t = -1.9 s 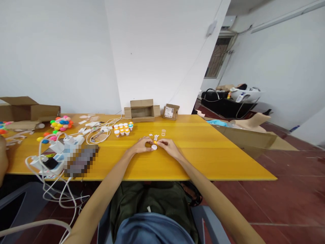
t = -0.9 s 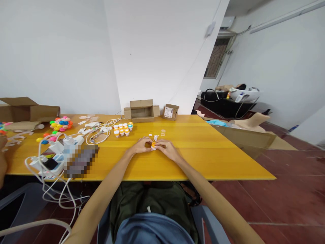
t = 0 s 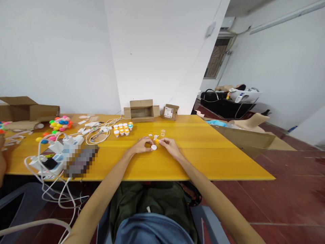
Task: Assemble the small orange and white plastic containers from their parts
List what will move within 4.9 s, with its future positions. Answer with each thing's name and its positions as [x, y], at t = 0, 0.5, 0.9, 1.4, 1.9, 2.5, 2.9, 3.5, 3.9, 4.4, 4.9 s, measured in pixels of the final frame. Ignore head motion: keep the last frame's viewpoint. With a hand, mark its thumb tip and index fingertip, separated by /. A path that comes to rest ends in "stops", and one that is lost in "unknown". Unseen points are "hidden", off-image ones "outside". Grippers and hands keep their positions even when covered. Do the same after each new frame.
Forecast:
right hand: [157, 141]/[157, 144] [157, 141]/[158, 145] [156, 142]/[157, 146] [155, 143]/[154, 147] [153, 145]/[152, 148] [152, 147]/[150, 149] [152, 147]/[150, 149] [152, 148]/[148, 144] [152, 148]/[148, 144] [152, 148]/[150, 145] [152, 149]/[151, 146]

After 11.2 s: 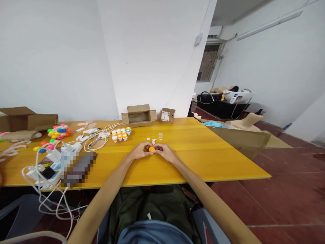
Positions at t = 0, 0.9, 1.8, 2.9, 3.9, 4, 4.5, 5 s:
left hand: [153, 154]/[153, 150] [153, 149]/[153, 145] [154, 148]/[151, 145] [154, 147]/[152, 142] stops
right hand: [151, 152]/[151, 151] [155, 143]/[152, 145] [153, 144]/[153, 144] stops

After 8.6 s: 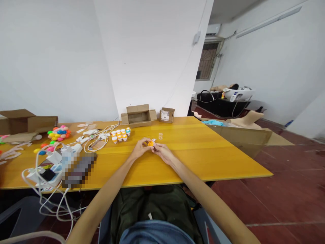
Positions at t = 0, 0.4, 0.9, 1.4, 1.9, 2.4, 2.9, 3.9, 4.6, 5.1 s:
right hand: [151, 144]/[151, 147] [151, 144]/[150, 148] [151, 144]/[150, 149] [152, 143]/[152, 149] [154, 144]/[154, 146] [152, 143]/[151, 146] [152, 145]/[152, 146] [152, 149]/[150, 147] [149, 151]/[152, 145] [150, 153]/[152, 144]

